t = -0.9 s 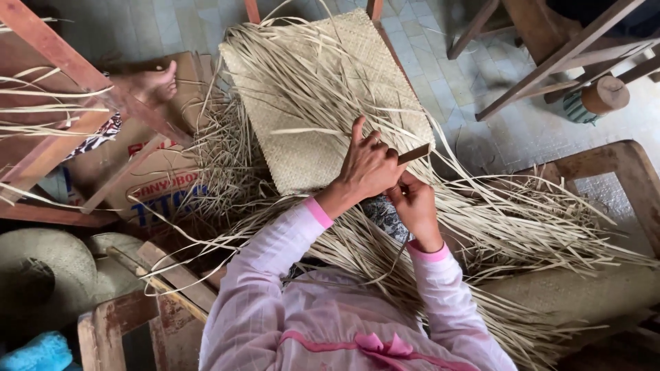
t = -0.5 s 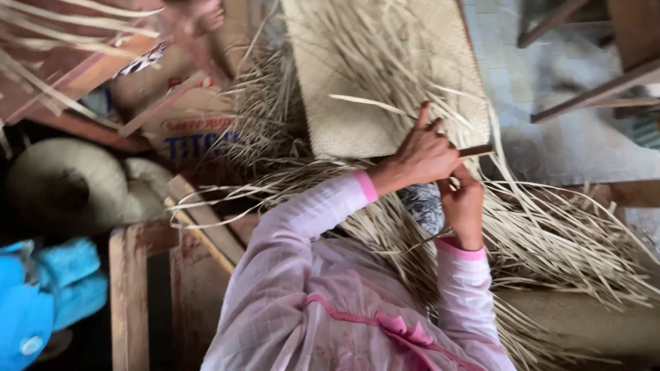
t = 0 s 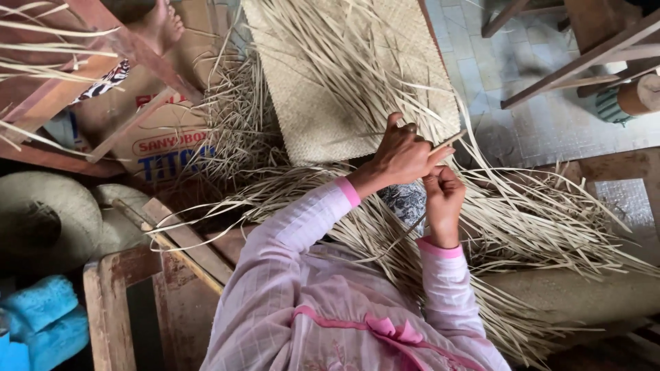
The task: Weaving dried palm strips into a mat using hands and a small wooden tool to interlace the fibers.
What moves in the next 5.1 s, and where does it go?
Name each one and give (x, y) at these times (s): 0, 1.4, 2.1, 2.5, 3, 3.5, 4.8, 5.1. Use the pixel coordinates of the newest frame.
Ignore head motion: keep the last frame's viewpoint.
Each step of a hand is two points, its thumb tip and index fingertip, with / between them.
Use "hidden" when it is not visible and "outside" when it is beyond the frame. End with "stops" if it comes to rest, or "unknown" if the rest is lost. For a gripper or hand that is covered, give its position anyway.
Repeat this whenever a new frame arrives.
small flat wooden tool: (445, 143) (443, 144) (397, 111) (454, 200) (459, 173) (402, 85) (445, 168) (453, 157)
single dried palm strip: (421, 214) (428, 187) (456, 152) (438, 138) (411, 118) (414, 178) (407, 128) (405, 115)
left hand: (451, 149)/(421, 165) (452, 152)/(444, 151) (424, 117)/(406, 117) (454, 193)/(437, 183) (457, 175)/(434, 173) (409, 81)/(387, 108) (455, 168)/(445, 163) (461, 163)/(444, 164)
right hand: (422, 166)/(418, 173) (429, 197)/(425, 209) (461, 200)/(449, 208) (438, 208)/(426, 211) (428, 192)/(426, 203) (432, 229)/(427, 226) (425, 178)/(422, 188) (426, 183)/(424, 195)

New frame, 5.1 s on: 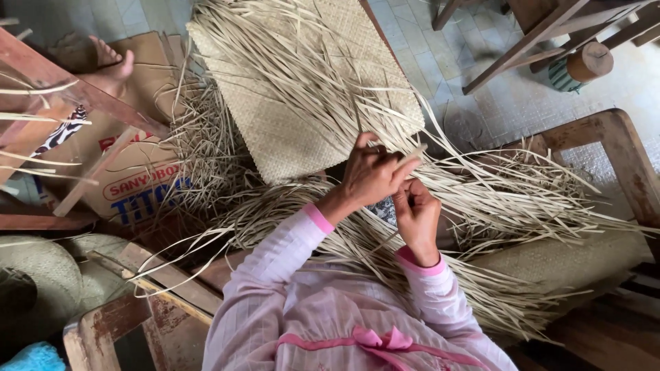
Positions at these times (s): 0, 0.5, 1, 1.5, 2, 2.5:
small flat wooden tool: (411, 156) (292, 51) (368, 205) (378, 186) (389, 165) (388, 155)
single dried palm strip: (360, 122) (424, 149) (463, 145) (541, 300) (416, 240) (392, 183)
left hand: (420, 161)/(405, 164) (308, 54)/(301, 76) (362, 210)/(360, 203) (95, 59)/(81, 54) (397, 164)/(384, 161) (399, 157)/(388, 159)
right hand: (392, 184)/(393, 196) (439, 204)/(432, 208) (449, 152)/(447, 146) (505, 227)/(501, 208) (385, 178)/(380, 172) (389, 188)/(385, 190)

